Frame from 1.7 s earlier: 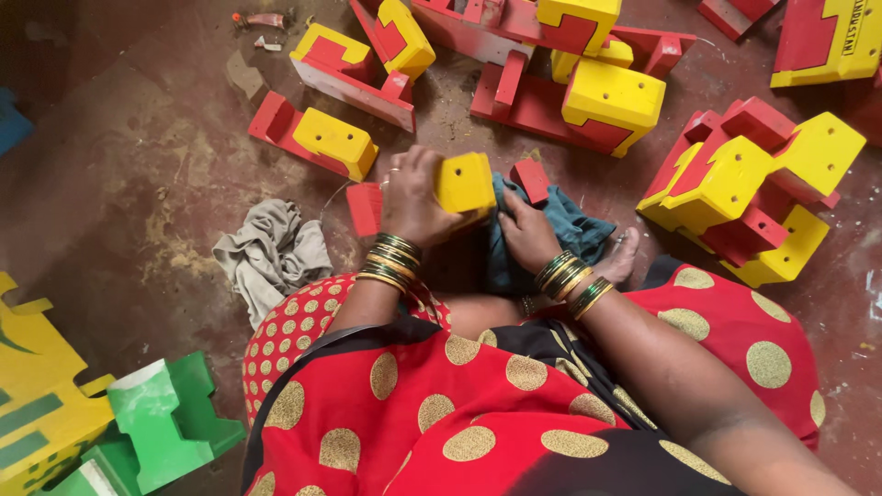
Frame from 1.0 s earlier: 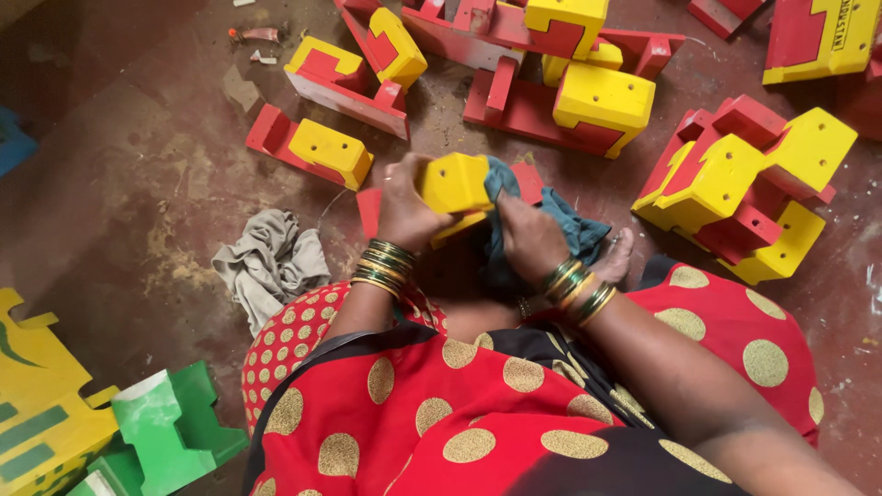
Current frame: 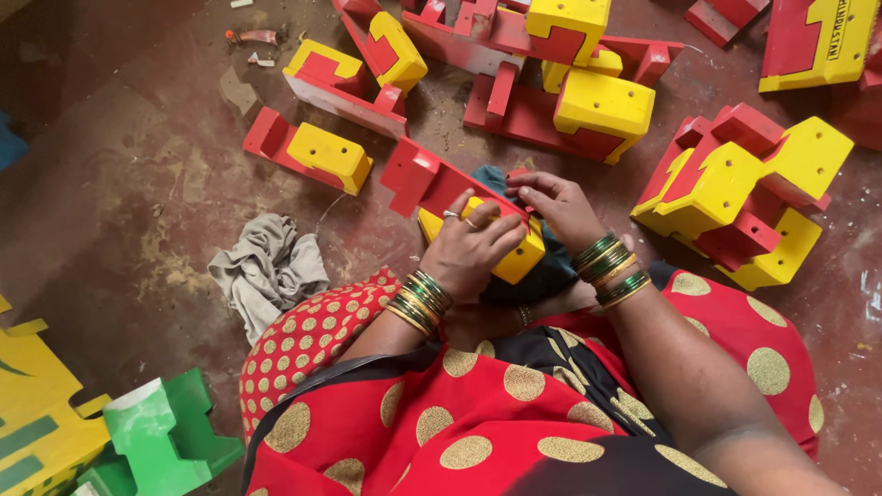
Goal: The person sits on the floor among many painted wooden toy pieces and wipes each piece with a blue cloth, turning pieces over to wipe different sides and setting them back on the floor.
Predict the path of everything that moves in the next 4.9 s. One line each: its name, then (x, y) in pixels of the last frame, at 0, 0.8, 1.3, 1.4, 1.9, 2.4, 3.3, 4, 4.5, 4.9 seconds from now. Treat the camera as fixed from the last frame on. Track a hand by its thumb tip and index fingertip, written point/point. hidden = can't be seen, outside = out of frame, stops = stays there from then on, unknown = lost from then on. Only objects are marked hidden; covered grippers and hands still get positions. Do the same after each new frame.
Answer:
red and yellow wooden toy truck: (462, 207) (473, 190) (539, 170) (535, 178) (511, 231) (510, 217) (532, 185) (692, 135) (777, 153) (830, 152)
blue cloth: (531, 248) (524, 272) (507, 222) (495, 215) (450, 190) (456, 179) (477, 214) (488, 209) stops
left hand: (496, 255)/(522, 225) (499, 284)/(474, 278) (518, 234)/(519, 221) (485, 209)/(500, 203) (377, 188)/(402, 170) (399, 178)/(416, 173) (448, 210)/(464, 208) (461, 218)/(470, 211) (477, 208)/(483, 221) (477, 209)/(480, 224)
right hand: (523, 191)/(510, 185) (489, 236)/(506, 165) (557, 194)/(567, 145) (547, 210)/(571, 147) (550, 280)/(526, 210) (549, 270)/(538, 198) (540, 240)/(555, 170) (658, 177)/(725, 116) (740, 174)/(808, 128) (790, 167)/(845, 129)

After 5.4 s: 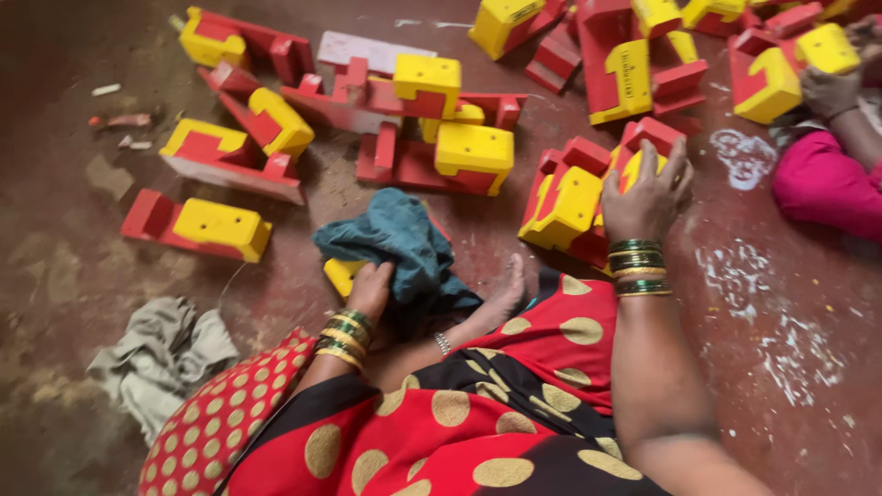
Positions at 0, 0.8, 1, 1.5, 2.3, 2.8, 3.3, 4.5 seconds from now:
red and yellow wooden toy truck: (641, 163) (635, 182) (635, 182) (635, 182) (705, 178) (647, 231) (641, 235) (641, 235)
left hand: (397, 253)/(396, 265) (360, 243)/(373, 243) (356, 257)/(348, 252) (351, 285)/(326, 281) (364, 275)/(352, 264) (380, 278)/(373, 266) (390, 269)/(366, 259) (392, 243)/(402, 233)
right hand: (612, 173)/(644, 141) (423, 251)/(424, 246) (475, 216)/(487, 185) (422, 262)/(436, 231) (681, 199)/(745, 161) (641, 202)/(672, 183) (441, 234)/(460, 212) (441, 254)/(425, 243)

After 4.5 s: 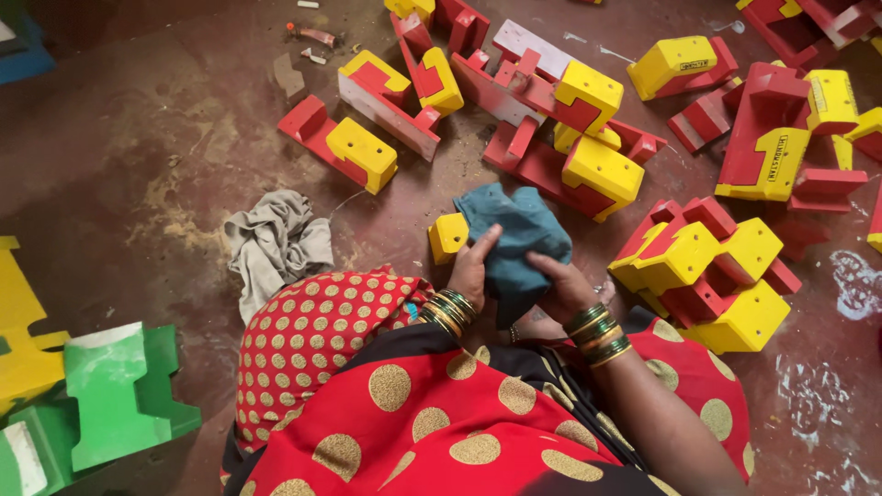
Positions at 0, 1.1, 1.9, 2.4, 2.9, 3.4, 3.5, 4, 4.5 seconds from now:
blue cloth: (515, 245) (522, 249) (512, 240) (517, 253) (512, 241) (511, 253) (516, 254) (510, 260) (505, 266)
left hand: (497, 225)/(504, 221) (495, 230)/(515, 231) (485, 221)/(491, 221) (482, 220)/(500, 221) (497, 226)/(497, 223) (483, 223)/(499, 227) (492, 226)/(488, 222) (482, 219)/(493, 232) (477, 227)/(508, 240)
right hand: (532, 254)/(518, 239) (543, 239)/(530, 228) (525, 248)/(561, 207) (535, 247)/(528, 233) (519, 251)/(525, 243) (519, 251)/(506, 244) (524, 248)/(513, 242) (511, 250)/(504, 245) (485, 271)/(506, 242)

